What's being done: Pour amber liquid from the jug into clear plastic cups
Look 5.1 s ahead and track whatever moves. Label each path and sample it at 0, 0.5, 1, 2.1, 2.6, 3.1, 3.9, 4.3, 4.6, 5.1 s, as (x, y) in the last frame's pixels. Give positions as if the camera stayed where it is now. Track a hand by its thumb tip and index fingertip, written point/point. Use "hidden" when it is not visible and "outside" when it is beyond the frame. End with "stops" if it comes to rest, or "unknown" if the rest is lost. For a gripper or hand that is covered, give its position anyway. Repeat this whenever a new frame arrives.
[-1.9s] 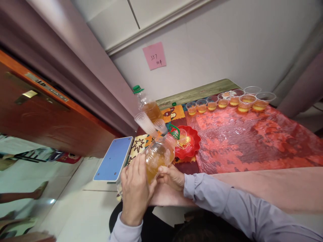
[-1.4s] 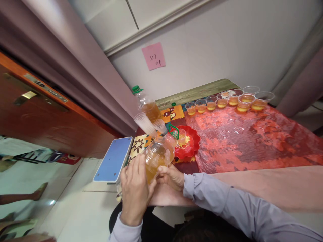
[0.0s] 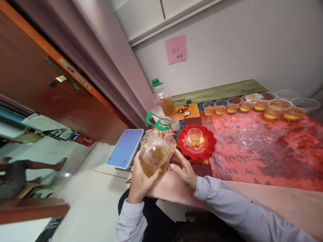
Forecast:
open plastic jug with green handle: (156, 151) (148, 157) (139, 163) hidden hidden (138, 163) stops
clear plastic cup: (195, 138) (195, 138) (195, 136) (250, 109) (253, 109) (255, 112) stops
right hand: (169, 166)/(169, 146) (171, 172)/(168, 164) (193, 140)/(196, 125) (243, 109)/(253, 104) (246, 107)/(257, 104) (213, 111)/(213, 108) (177, 123)/(178, 125) (179, 123)/(180, 122) (177, 123)/(177, 123) (176, 121)/(176, 122)

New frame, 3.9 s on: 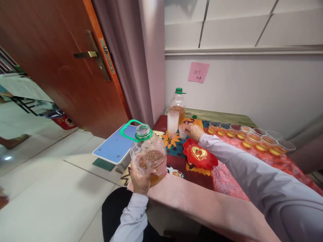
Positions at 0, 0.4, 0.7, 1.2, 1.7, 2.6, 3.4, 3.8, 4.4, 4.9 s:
open plastic jug with green handle: (148, 157) (148, 157) (148, 157) (148, 157) (148, 156) (148, 156) (166, 151) (170, 156) (172, 154) (174, 152)
clear plastic cup: (183, 130) (185, 130) (182, 130) (183, 129) (202, 143) (200, 147) stops
left hand: (155, 169)/(140, 155) (154, 167)/(140, 155) (154, 166)/(141, 156) (155, 168)/(140, 155) (155, 166)/(140, 154) (155, 165)/(142, 153) (170, 164)/(151, 145) (169, 166)/(153, 145) (172, 166)/(160, 144) (173, 163)/(162, 141)
right hand: (186, 131)/(185, 133) (187, 131)/(188, 131) (186, 131)/(185, 131) (186, 129)/(186, 129) (205, 143)/(204, 144) (170, 171)/(170, 156) (172, 169)/(169, 152) (181, 173)/(167, 153) (182, 168)/(167, 158) (182, 163)/(167, 158)

